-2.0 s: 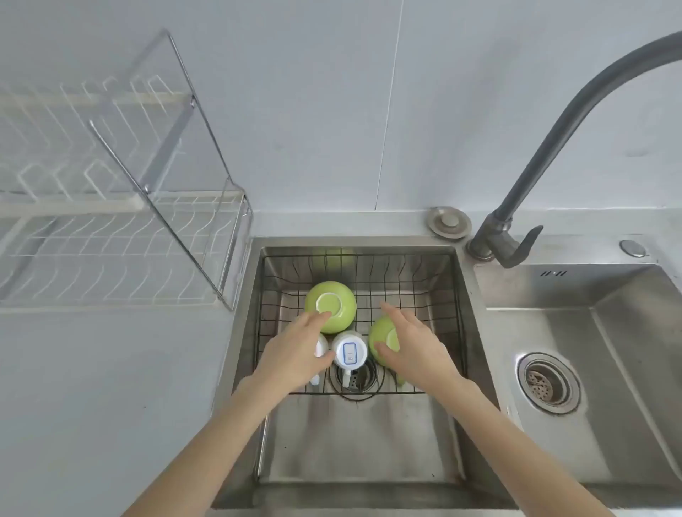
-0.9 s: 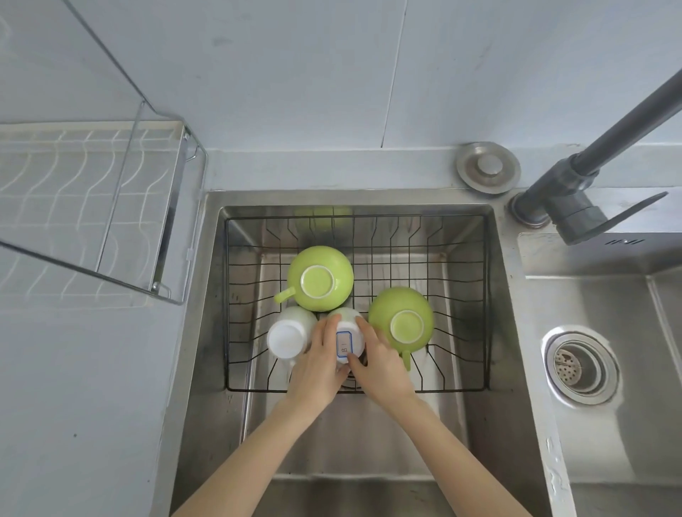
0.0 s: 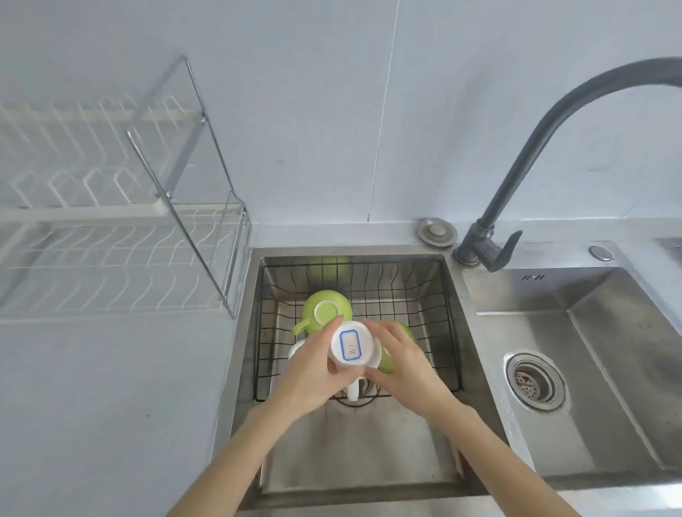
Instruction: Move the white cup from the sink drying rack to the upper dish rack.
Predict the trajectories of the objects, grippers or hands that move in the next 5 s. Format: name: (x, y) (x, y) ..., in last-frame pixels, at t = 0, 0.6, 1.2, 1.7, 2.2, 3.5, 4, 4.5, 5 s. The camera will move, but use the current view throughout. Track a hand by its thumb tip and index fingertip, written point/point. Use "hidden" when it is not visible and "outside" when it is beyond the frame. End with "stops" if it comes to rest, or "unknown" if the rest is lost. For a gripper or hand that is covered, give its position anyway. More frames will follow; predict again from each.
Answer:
white mug with blue label: (354, 346) (236, 340) outside outside (108, 146) (122, 156) stops
left hand: (367, 364)/(352, 313) (229, 375)/(215, 288) outside outside (94, 148)/(103, 105) (10, 91)/(16, 27) (122, 145)/(123, 58) (256, 262)/(258, 200) (291, 339)/(292, 301)
right hand: (358, 367)/(356, 320) (243, 373)/(238, 297) outside outside (104, 147)/(123, 111) (94, 115)/(82, 53) (202, 176)/(192, 88) (296, 277)/(294, 213) (321, 335)/(319, 293)

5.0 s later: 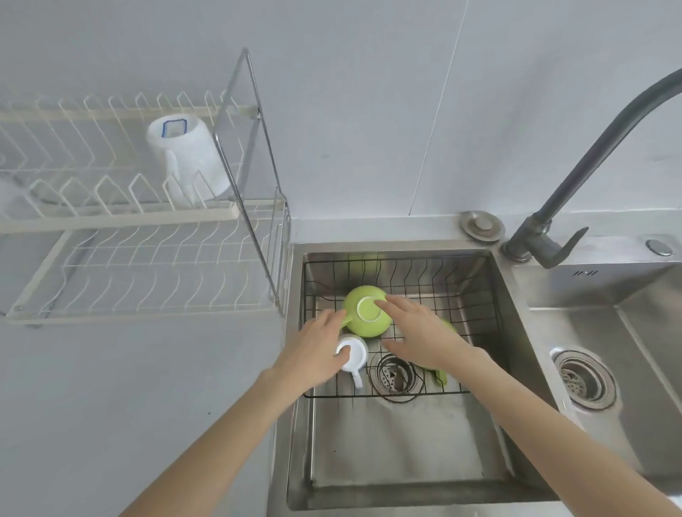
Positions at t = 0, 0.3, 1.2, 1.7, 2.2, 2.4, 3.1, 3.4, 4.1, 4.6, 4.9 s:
plain white mug: (351, 353) (351, 353) (350, 354) (360, 350) (355, 346) (344, 353) (162, 320) outside (4, 111) (61, 162) (63, 165)
left hand: (350, 340)/(347, 301) (352, 357)/(347, 329) (354, 366)/(343, 347) (359, 365)/(350, 326) (359, 376)/(346, 317) (347, 389)/(332, 321) (124, 385)/(111, 292) outside outside (34, 159)/(58, 138) (37, 161)/(54, 127)
right hand: (379, 337)/(373, 293) (372, 353)/(369, 323) (358, 348)/(363, 337) (372, 340)/(368, 334) (386, 350)/(371, 319) (356, 382)/(351, 326) (183, 354)/(186, 262) (16, 274)/outside (4, 121)/(5, 53) (57, 163)/(65, 114) (58, 165)/(68, 117)

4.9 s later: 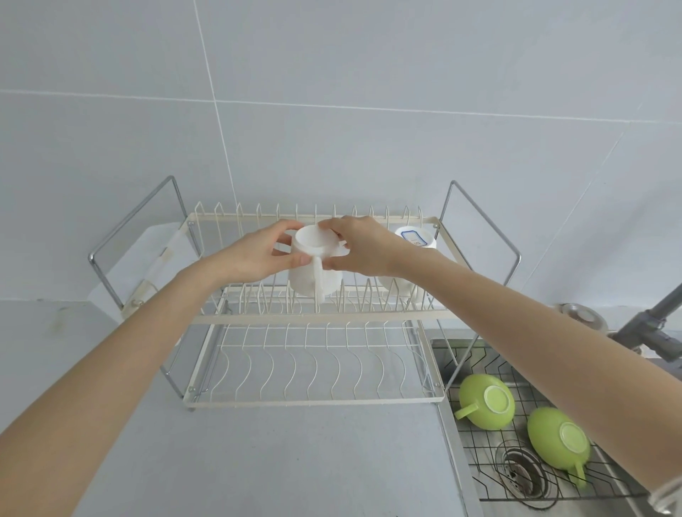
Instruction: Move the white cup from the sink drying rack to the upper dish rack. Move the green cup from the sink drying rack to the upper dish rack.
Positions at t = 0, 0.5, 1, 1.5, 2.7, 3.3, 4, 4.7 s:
round green cup: (558, 437) (558, 437) (558, 437) (558, 437) (558, 437) (556, 433) (584, 425) (573, 474)
left hand: (312, 259)/(312, 231) (316, 237)/(310, 197) (479, 272)/(468, 205) (631, 332)/(613, 270) (596, 425)/(561, 406) (568, 435)/(540, 422) (589, 428)/(554, 409) outside/(529, 440)
right hand: (321, 262)/(319, 224) (357, 254)/(351, 202) (523, 295)/(519, 211) (657, 362)/(640, 291) (613, 433)/(597, 407) (576, 435)/(572, 413) (606, 427)/(600, 402) (616, 479)/(587, 435)

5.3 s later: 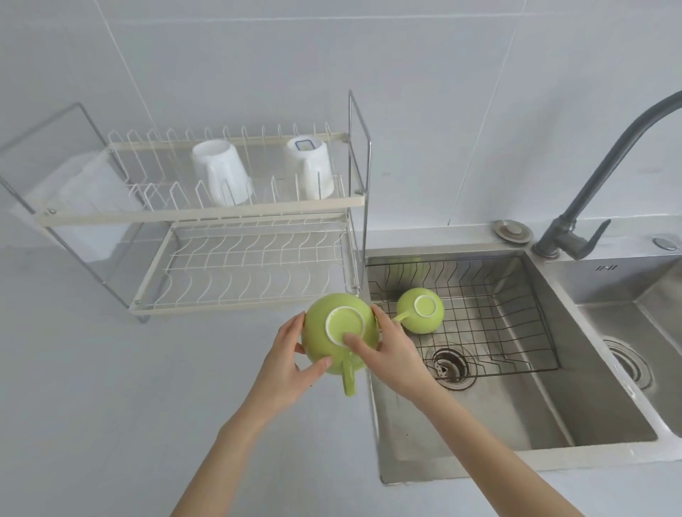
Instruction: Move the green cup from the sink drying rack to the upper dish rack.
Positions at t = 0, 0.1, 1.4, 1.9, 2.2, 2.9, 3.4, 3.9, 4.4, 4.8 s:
round green cup: (340, 333) (331, 330) (318, 265) stops
left hand: (330, 357)/(307, 308) (319, 353)/(297, 305) (307, 269)/(298, 245) (306, 271)/(297, 249) (303, 294)/(299, 265) (395, 333)/(388, 298) (439, 314)/(426, 290) (432, 305)/(419, 290) (422, 298)/(410, 287) (424, 297)/(410, 285)
right hand: (343, 332)/(367, 299) (324, 336)/(356, 295) (310, 258)/(340, 244) (313, 271)/(338, 247) (319, 300)/(338, 269) (424, 345)/(436, 303) (450, 327)/(456, 304) (443, 321)/(448, 311) (433, 315)/(439, 316) (432, 317)/(438, 318)

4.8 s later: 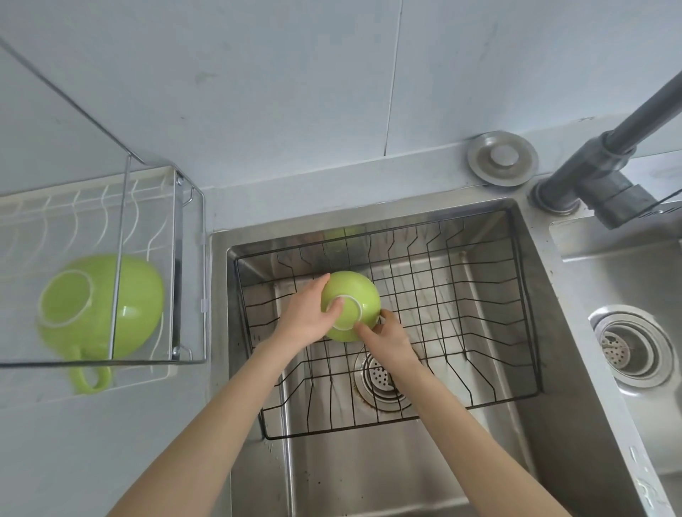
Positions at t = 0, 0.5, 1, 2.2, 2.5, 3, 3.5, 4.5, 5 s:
round green cup: (350, 306) (356, 324) (362, 372) (70, 495) (4, 461) outside outside outside outside
left hand: (342, 296)/(327, 268) (334, 305)/(336, 288) (336, 429)/(322, 338) outside outside outside outside outside outside
right hand: (355, 325)/(372, 311) (376, 332)/(377, 325) (388, 397)/(383, 369) outside/(59, 474) outside outside outside outside (50, 342)/(91, 256)

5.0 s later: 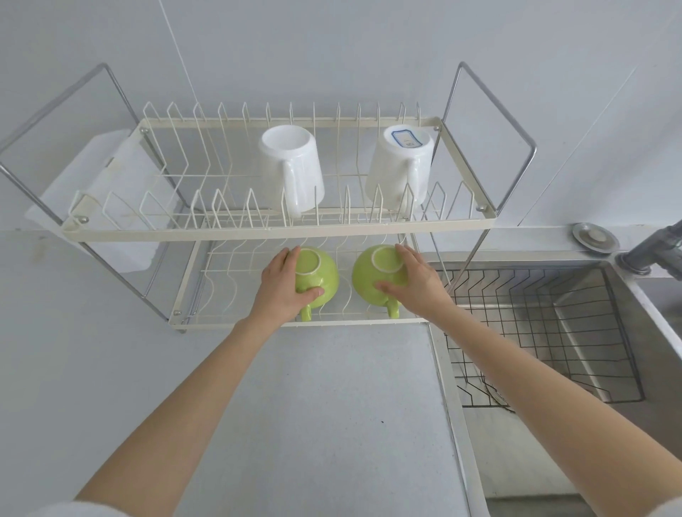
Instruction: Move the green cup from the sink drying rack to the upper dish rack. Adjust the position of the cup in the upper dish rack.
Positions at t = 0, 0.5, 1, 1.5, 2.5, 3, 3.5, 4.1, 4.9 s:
plain white mug: (291, 169) (291, 169) (291, 169) (291, 169) (291, 169) (300, 173) (326, 172) (343, 173) (340, 173)
left hand: (320, 287)/(295, 244) (335, 288)/(309, 242) (334, 288)/(310, 242) (340, 296)/(320, 250) (326, 182)/(314, 128) (307, 159)/(298, 136) (335, 165)/(335, 133) (346, 171)/(353, 137) (357, 144)/(349, 122)
right hand: (375, 282)/(395, 242) (377, 281)/(399, 241) (377, 283)/(399, 242) (387, 296)/(399, 249) (408, 195)/(406, 125) (399, 165)/(398, 132) (407, 161)/(394, 141) (411, 153)/(396, 133) (405, 150)/(411, 161)

